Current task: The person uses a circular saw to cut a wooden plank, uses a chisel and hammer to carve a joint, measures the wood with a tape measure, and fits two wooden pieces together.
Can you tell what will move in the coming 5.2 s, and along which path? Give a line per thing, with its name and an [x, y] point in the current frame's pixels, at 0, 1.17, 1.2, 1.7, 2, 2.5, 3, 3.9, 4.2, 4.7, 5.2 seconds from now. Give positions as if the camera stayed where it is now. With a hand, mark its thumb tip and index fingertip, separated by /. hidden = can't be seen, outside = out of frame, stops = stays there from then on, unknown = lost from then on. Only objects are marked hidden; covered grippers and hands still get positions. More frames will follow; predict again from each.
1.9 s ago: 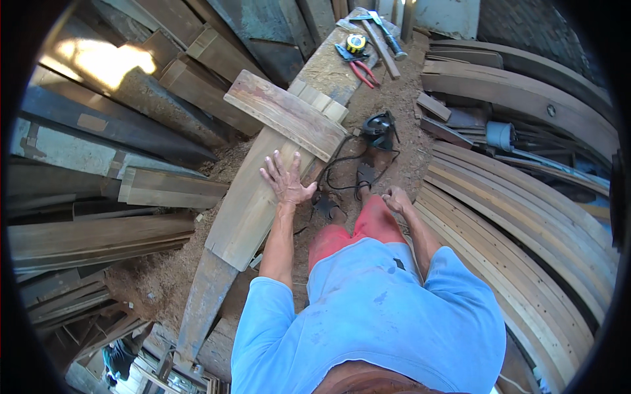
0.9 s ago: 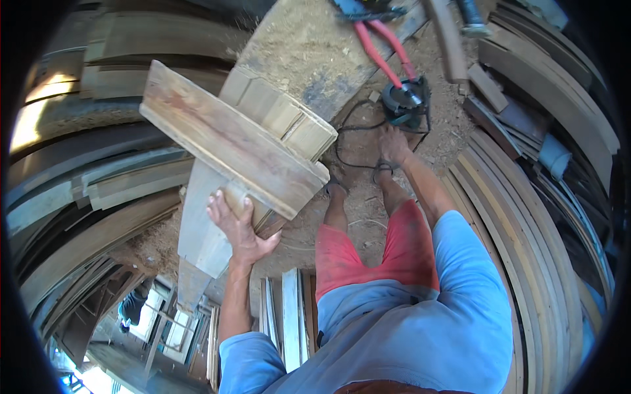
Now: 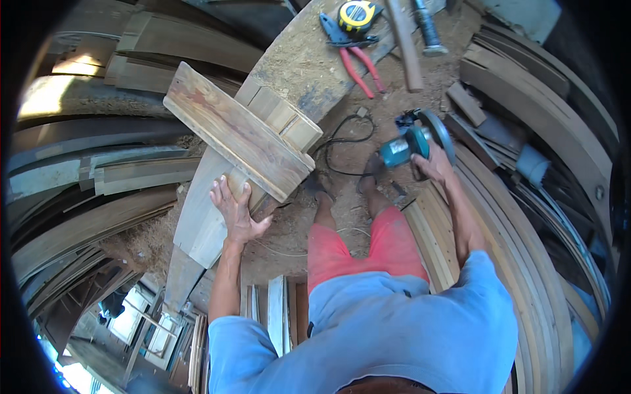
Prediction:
teal circular saw: [418, 144] [328, 257] [322, 253] [319, 228] [309, 233] [295, 234] [279, 227] [263, 214] [263, 210] [355, 236] [349, 233]
left hand: [269, 216]/[249, 183] [281, 198]/[262, 161] [281, 199]/[262, 162] [281, 201]/[248, 171] [281, 201]/[249, 171] [283, 201]/[252, 170] [285, 199]/[254, 169] [280, 202]/[253, 171] [280, 202]/[253, 171] [280, 204]/[248, 172] [279, 204]/[248, 174]
right hand: [415, 155]/[418, 148] [344, 259]/[347, 226] [337, 256]/[340, 224] [330, 237]/[333, 214] [323, 242]/[328, 218] [313, 242]/[318, 225] [300, 236]/[299, 221] [283, 224]/[282, 208] [282, 224]/[283, 206] [370, 246]/[372, 224] [367, 244]/[369, 224]

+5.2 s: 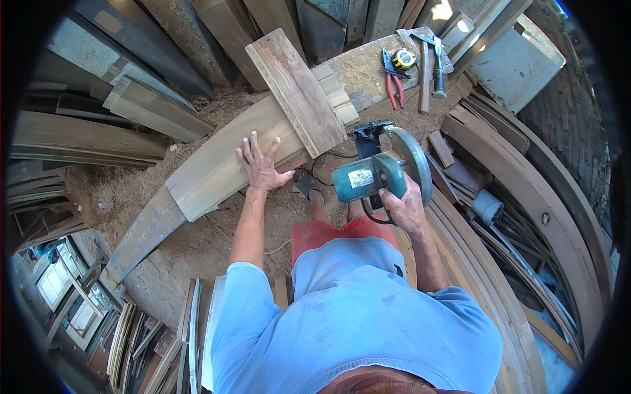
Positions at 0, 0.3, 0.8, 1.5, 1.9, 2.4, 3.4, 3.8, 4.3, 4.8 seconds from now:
teal circular saw: [382, 170] [365, 165] [334, 157] [319, 138] [314, 127] [305, 112] [293, 94] [291, 88] [285, 75] [331, 78]
right hand: [382, 192]/[384, 180] [366, 189]/[367, 178] [333, 180]/[335, 170] [320, 158]/[320, 149] [313, 146]/[314, 138] [303, 128]/[307, 123] [290, 105]/[291, 101] [285, 98]/[288, 95] [275, 82]/[281, 80] [326, 94]/[329, 79]

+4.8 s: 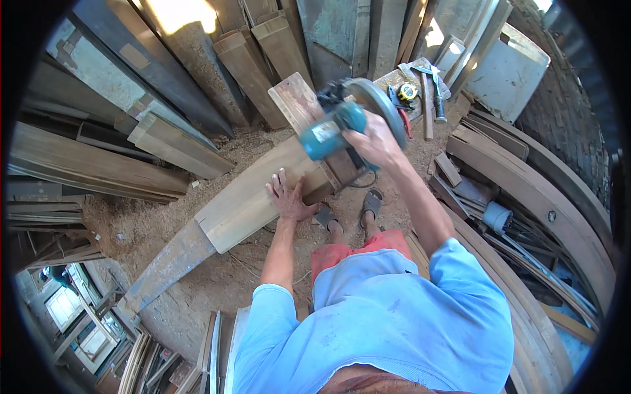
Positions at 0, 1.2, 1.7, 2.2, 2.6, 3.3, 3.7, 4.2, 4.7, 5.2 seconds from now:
teal circular saw: [349, 119] [417, 196] [420, 178] [394, 183] [391, 172] stops
small wooden offcut: hidden [349, 138] [349, 138] [349, 138] [349, 138] [351, 129] [422, 174] [447, 139] hidden hidden
left hand: [316, 208]/[304, 173] [296, 215]/[290, 176] [305, 208]/[298, 176] [307, 209]/[298, 177] [306, 210]/[298, 178] [311, 207]/[301, 172] [308, 205]/[303, 167] [302, 213]/[304, 187] [305, 213]/[307, 185] [305, 218]/[309, 190]
right hand: [347, 134]/[348, 120] [409, 201]/[410, 196] [407, 179]/[408, 177] [379, 198]/[379, 196] [391, 171]/[394, 169] [357, 139]/[363, 135] [414, 178]/[416, 177] [428, 136]/[430, 133] [182, 231]/[172, 220] [344, 188]/[353, 189]

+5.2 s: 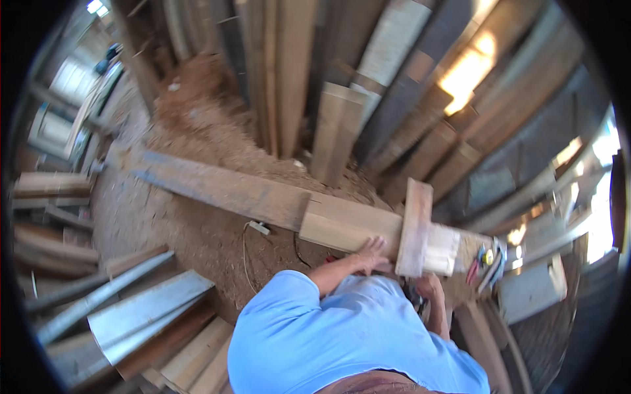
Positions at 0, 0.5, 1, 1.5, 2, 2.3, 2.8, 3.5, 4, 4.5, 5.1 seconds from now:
wooden T-shaped saw guide: [414, 228] [407, 217] [293, 186] [252, 196] stops
wide pale wooden plank: [370, 230] [370, 230] [370, 230] [370, 230] [370, 230] [370, 230] [370, 230] [384, 237] [395, 235] [396, 232] [398, 228]
left hand: [366, 274]/[387, 260] [366, 252]/[373, 242] [291, 229]/[281, 219] [266, 241]/[257, 231] [305, 229]/[291, 208] [350, 263]/[353, 228] [353, 262]/[354, 223] [365, 263]/[378, 230] [373, 244]/[389, 228] [379, 238]/[391, 225] [385, 232]/[396, 220]
right hand: [416, 278]/[418, 283] [411, 277]/[412, 277] [419, 287]/[417, 293] [407, 275]/[405, 280] [434, 283]/[436, 283] [443, 267]/[447, 261] [435, 283]/[433, 282] [435, 263]/[427, 271] [454, 260]/[446, 270] [458, 254]/[450, 264] [463, 248]/[451, 260]

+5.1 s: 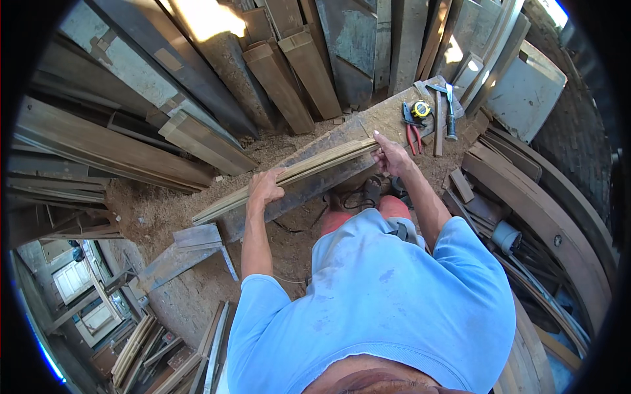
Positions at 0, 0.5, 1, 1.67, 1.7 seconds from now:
left hand: [275, 192]/[283, 169] [274, 184]/[281, 163] [260, 189]/[254, 177] [260, 196]/[258, 182] [261, 198]/[260, 183]
right hand: [375, 132]/[375, 153] [369, 147]/[374, 132] [367, 145]/[370, 135] [367, 152]/[370, 137] [369, 153]/[372, 137]

